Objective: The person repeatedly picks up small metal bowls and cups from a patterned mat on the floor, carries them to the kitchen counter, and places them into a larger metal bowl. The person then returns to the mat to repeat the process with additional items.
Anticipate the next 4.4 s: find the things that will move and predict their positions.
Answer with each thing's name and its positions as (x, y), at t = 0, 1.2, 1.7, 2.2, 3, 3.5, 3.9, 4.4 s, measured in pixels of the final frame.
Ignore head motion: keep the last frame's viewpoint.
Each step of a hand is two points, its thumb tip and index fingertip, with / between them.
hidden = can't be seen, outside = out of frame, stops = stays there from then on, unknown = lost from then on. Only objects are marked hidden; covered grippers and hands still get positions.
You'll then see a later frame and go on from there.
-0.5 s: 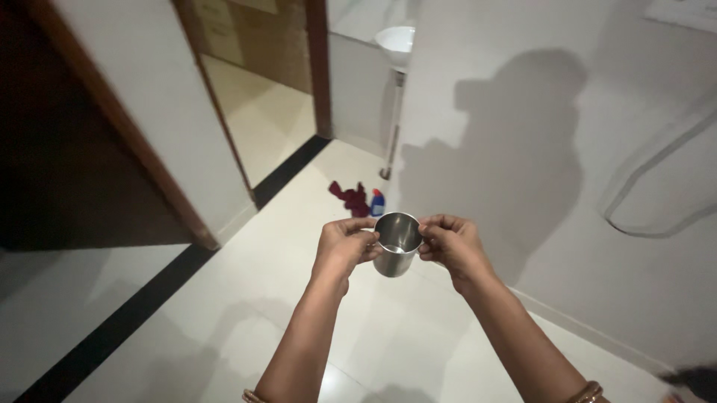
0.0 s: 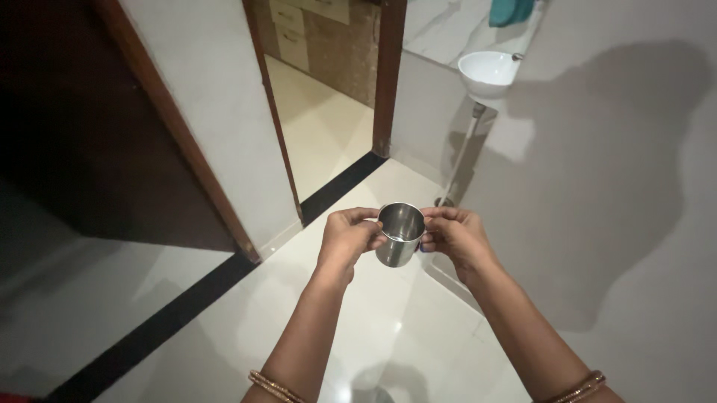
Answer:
steel cup: (399, 234) (354, 75) (340, 37) (334, 12) outside outside outside outside
left hand: (377, 225)/(382, 216) (341, 71)/(343, 70) (330, 32)/(331, 33) (324, 9)/(326, 10) outside outside outside outside
right hand: (429, 220)/(421, 217) (371, 69)/(369, 70) (357, 35)/(354, 36) (349, 10)/(346, 11) outside outside outside outside

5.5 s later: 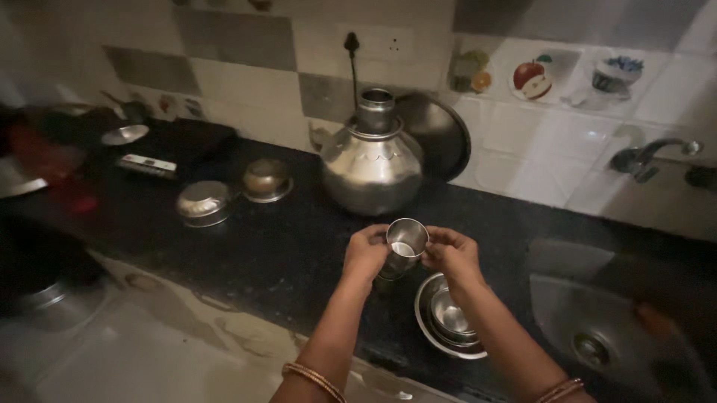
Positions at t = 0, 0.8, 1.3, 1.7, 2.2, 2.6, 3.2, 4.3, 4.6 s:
left hand: (395, 242)/(391, 228) (385, 245)/(385, 234) (385, 230)/(382, 219) (470, 255)/(472, 249) outside outside unknown
right hand: (430, 245)/(424, 233) (420, 248)/(418, 243) (427, 251)/(430, 242) (490, 274)/(492, 267) outside outside unknown

